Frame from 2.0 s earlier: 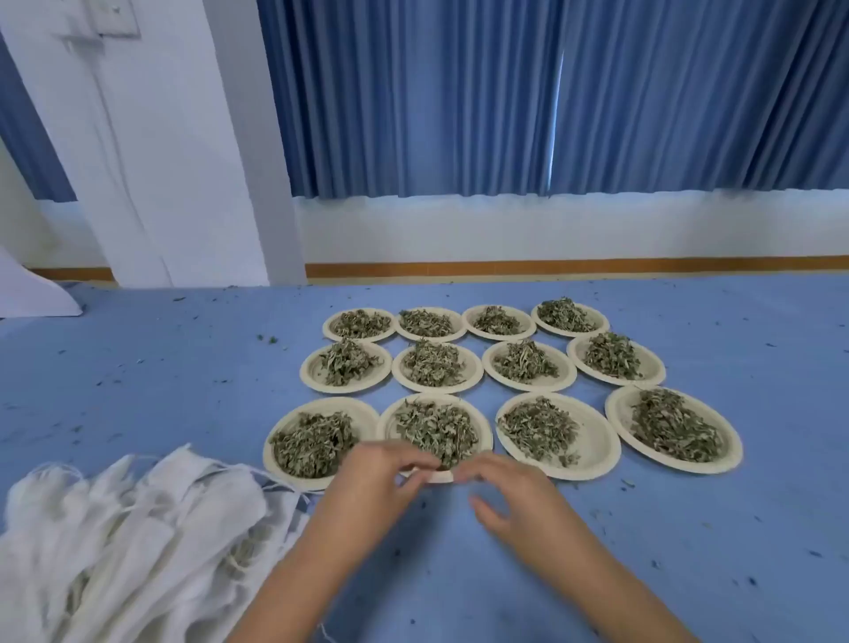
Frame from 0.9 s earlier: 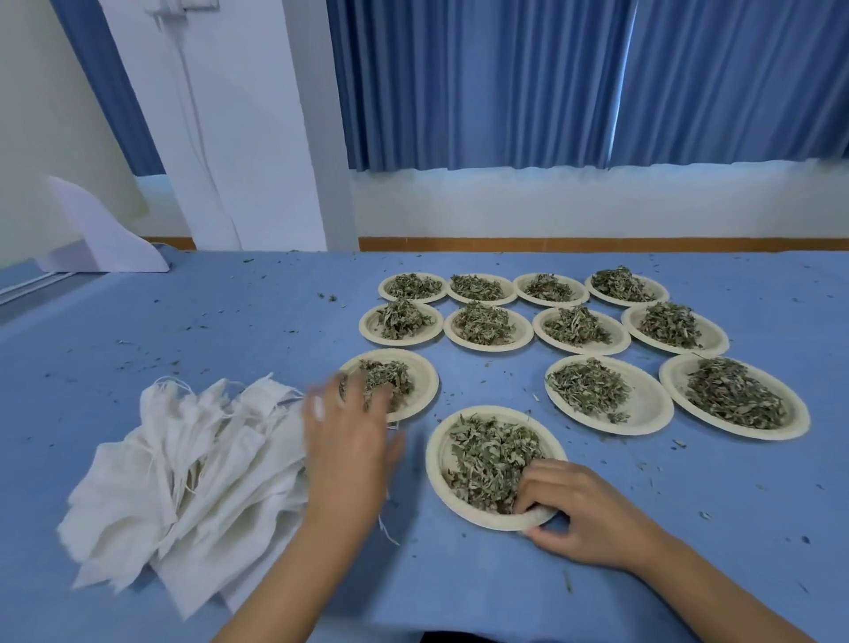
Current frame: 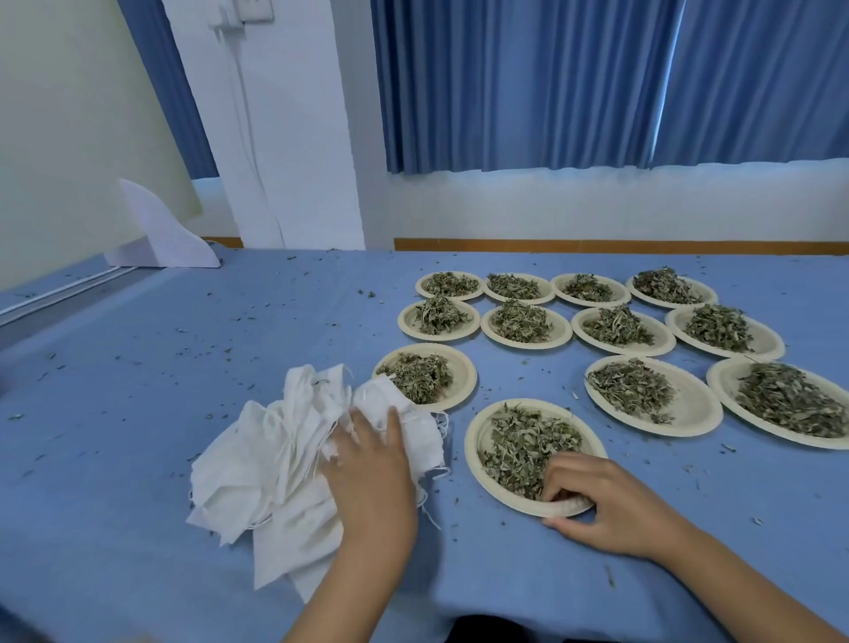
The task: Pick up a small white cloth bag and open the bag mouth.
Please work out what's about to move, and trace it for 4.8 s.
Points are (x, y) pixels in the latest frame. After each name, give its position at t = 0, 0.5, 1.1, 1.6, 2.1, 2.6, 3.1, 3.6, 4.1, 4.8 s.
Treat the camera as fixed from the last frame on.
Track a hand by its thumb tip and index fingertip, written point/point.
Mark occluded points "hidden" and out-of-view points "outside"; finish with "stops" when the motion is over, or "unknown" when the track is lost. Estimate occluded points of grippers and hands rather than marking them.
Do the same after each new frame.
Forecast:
small white drawstring cloth bag: hidden hidden (337, 356) (530, 339) (509, 367) (529, 355) (528, 364) (542, 356) (543, 356) (528, 375)
pile of white cloth bags: (308, 471) (330, 466) (305, 460) stops
left hand: (395, 467)/(386, 400) (246, 428)/(235, 405) (393, 348)/(400, 335) (556, 365)/(558, 346) (573, 393)/(549, 360) (546, 381)/(554, 373) (529, 376)/(530, 379) (480, 337)/(484, 329) (535, 374)/(543, 371) (525, 391)/(527, 393)
right hand: (541, 515)/(551, 506) (542, 515)/(549, 506) (538, 518)/(546, 505) (567, 353)/(558, 356) (553, 371)/(557, 372) (555, 368)/(554, 365) (545, 384)/(555, 377) (561, 373)/(562, 364) (555, 373)/(557, 372) (573, 419)/(551, 404)

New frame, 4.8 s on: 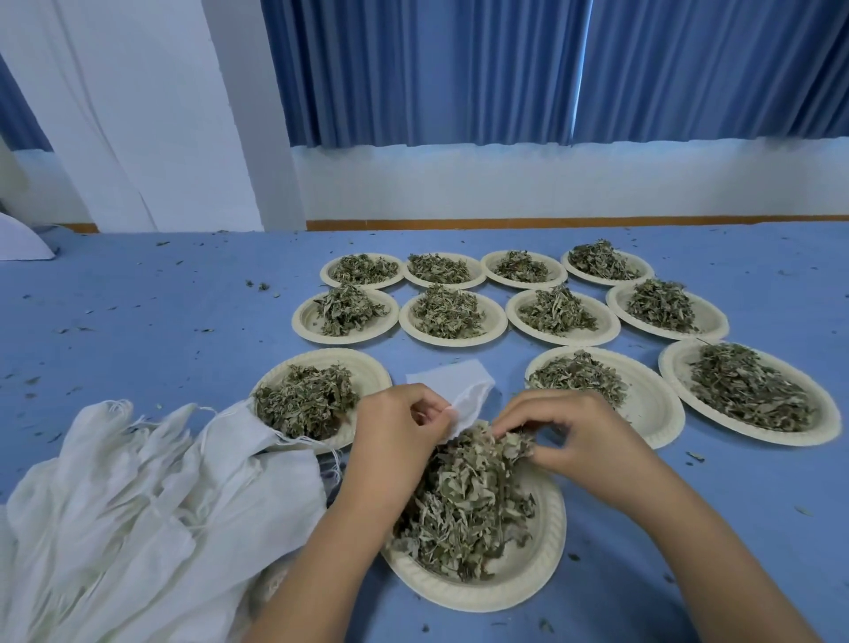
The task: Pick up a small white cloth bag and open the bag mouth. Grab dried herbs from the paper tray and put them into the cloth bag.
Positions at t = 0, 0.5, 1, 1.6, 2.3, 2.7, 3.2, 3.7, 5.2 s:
small white drawstring cloth bag: (455, 390) (467, 386) (466, 421) (474, 410) (457, 385) (459, 386) (461, 389) (474, 407) (484, 419)
pinch of dried herbs: (501, 448) (485, 415) (487, 424) (477, 421) hidden hidden hidden hidden hidden
pinch of dried herbs: hidden hidden hidden hidden hidden hidden (482, 460) (490, 412) hidden
left hand: (452, 411)/(455, 417) (453, 418)/(462, 419) (470, 403)/(469, 415) (467, 393)/(460, 408) (438, 371)/(433, 390) (441, 372)/(438, 391) (443, 375)/(439, 394) (462, 396)/(463, 409) (473, 395)/(468, 412)
right hand: (516, 449)/(486, 436) (491, 431)/(475, 400) (486, 448)/(469, 409) (489, 419)/(497, 403) (529, 381)/(531, 439) (480, 522)/(452, 464) (473, 470)/(464, 450) (486, 419)/(493, 401) (502, 406)/(473, 437)

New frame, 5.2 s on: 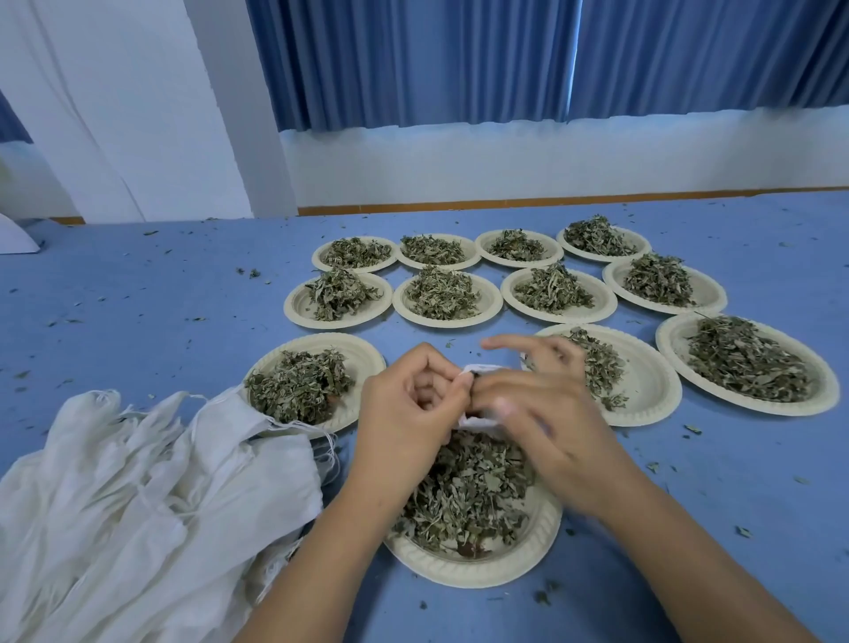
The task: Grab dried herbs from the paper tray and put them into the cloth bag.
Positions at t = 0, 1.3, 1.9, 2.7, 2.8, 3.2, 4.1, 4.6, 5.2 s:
small white drawstring cloth bag: (478, 398) (451, 373) (461, 387) (463, 390) (462, 387) (417, 354) (432, 362) (461, 392) (472, 394)
pinch of dried herbs: hidden (495, 457) (494, 395) hidden hidden hidden hidden hidden hidden
pinch of dried herbs: hidden hidden hidden hidden hidden hidden (490, 427) (479, 391) hidden
left hand: (467, 374)/(461, 390) (424, 352)/(421, 369) (445, 364)/(439, 383) (455, 370)/(451, 385) (451, 366)/(444, 381) (379, 330)/(384, 349) (397, 339)/(401, 359) (449, 372)/(451, 383) (472, 381)/(467, 395)
right hand: (495, 384)/(468, 416) (482, 477)/(466, 455) (504, 407)/(494, 376) (491, 411)/(460, 408) (505, 405)/(467, 397) (474, 409)/(450, 399) (474, 435)/(464, 424) (486, 393)/(488, 372) (483, 403)/(481, 401)

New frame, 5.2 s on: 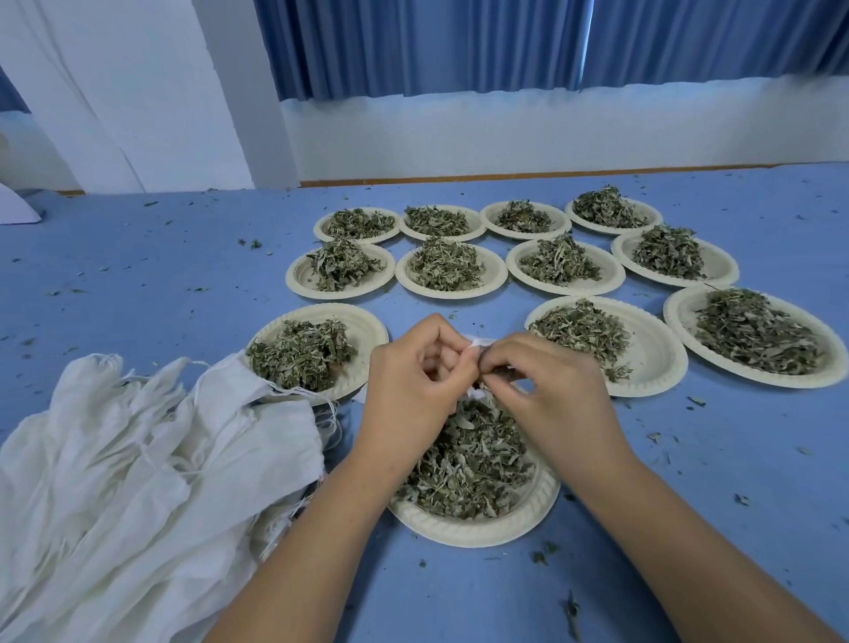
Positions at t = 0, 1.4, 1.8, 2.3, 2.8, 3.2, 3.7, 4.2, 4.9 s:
small white drawstring cloth bag: (475, 361) (464, 341) (461, 340) (464, 339) (476, 352) (467, 356) (466, 347) (461, 346) (473, 364)
pinch of dried herbs: hidden hidden (461, 430) (485, 363) (479, 371) (471, 356) (468, 356) hidden hidden
left hand: (475, 348)/(470, 362) (442, 321)/(439, 335) (436, 315)/(432, 334) (445, 324)/(443, 339) (469, 341)/(468, 354) (459, 335)/(453, 350) (453, 328)/(451, 340) (449, 322)/(445, 336) (470, 338)/(467, 352)
right hand: (486, 370)/(484, 368) (516, 340)/(502, 357) (444, 437)/(435, 415) (493, 356)/(501, 335) (481, 361)/(477, 346) (483, 368)/(482, 358) (491, 370)/(475, 335) (473, 381)/(458, 355) (466, 368)/(465, 368)

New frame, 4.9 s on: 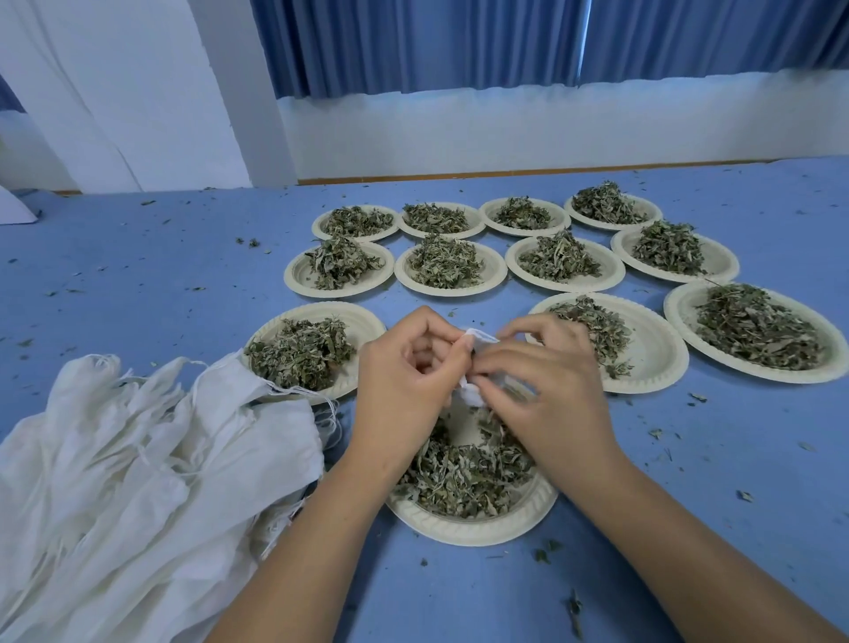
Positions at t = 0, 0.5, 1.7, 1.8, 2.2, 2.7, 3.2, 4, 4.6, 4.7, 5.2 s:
small white drawstring cloth bag: (474, 363) (447, 338) (472, 347) (462, 344) (466, 358) (465, 348) (469, 344) (484, 358) (442, 332) stops
pinch of dried herbs: hidden (472, 435) (483, 370) (476, 359) (483, 358) (469, 346) (465, 347) hidden hidden hidden hidden
left hand: (470, 337)/(467, 351) (420, 307)/(420, 325) (466, 336)/(461, 352) (452, 329)/(449, 345) (459, 334)/(457, 351) (453, 328)/(449, 344) (452, 325)/(448, 344) (475, 337)/(475, 353) (410, 300)/(409, 324) (405, 299)/(407, 321) (402, 301)/(401, 323)
right hand: (466, 367)/(465, 367) (452, 476)/(443, 424) (496, 381)/(475, 363) (494, 377)/(468, 348) (468, 371)/(467, 357) (482, 361)/(481, 349) (510, 360)/(479, 358) (465, 403)/(438, 366) (440, 418)/(444, 443) (427, 441)/(421, 428) (456, 432)/(437, 425)

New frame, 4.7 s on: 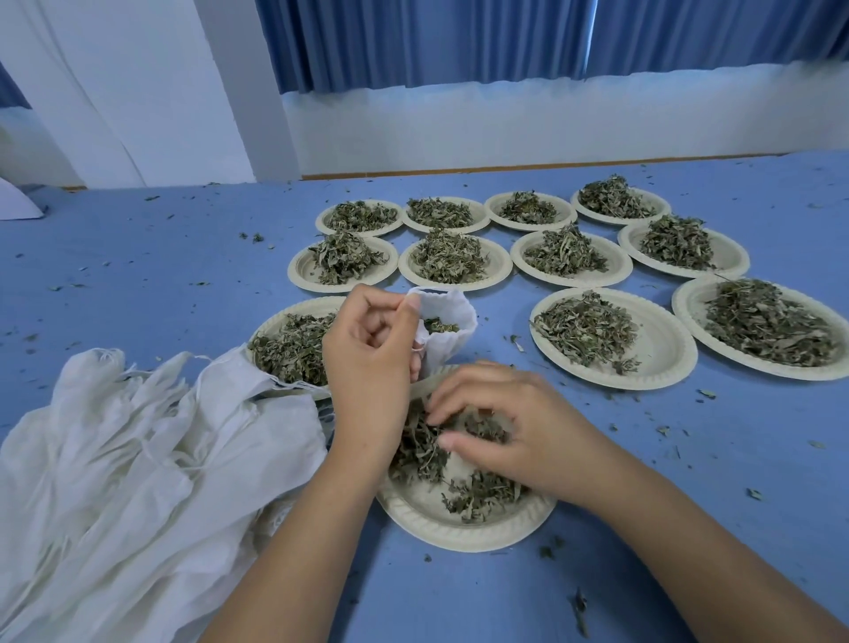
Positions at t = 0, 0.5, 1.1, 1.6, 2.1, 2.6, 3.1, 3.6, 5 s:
small white drawstring cloth bag: (444, 325) (441, 325) (459, 326) (469, 341) (460, 337) (462, 348) (468, 345) (467, 347) (478, 356)
pinch of dried herbs: hidden (450, 425) (474, 375) (488, 351) (481, 353) (492, 369) (475, 351) (475, 353) hidden
left hand: (410, 294)/(411, 316) (407, 295)/(406, 318) (431, 306)/(431, 325) (468, 331)/(467, 344) (460, 329)/(456, 346) (482, 339)/(479, 355) (464, 327)/(462, 343) (461, 322)/(458, 343) (466, 329)/(460, 346)
right hand: (432, 437)/(426, 424) (462, 429)/(442, 421) (479, 393)/(483, 359) (512, 358)/(501, 332) (487, 376)/(480, 328) (498, 369)/(479, 357) (474, 371)/(474, 349) (487, 367)/(473, 354) (462, 367)/(472, 355)

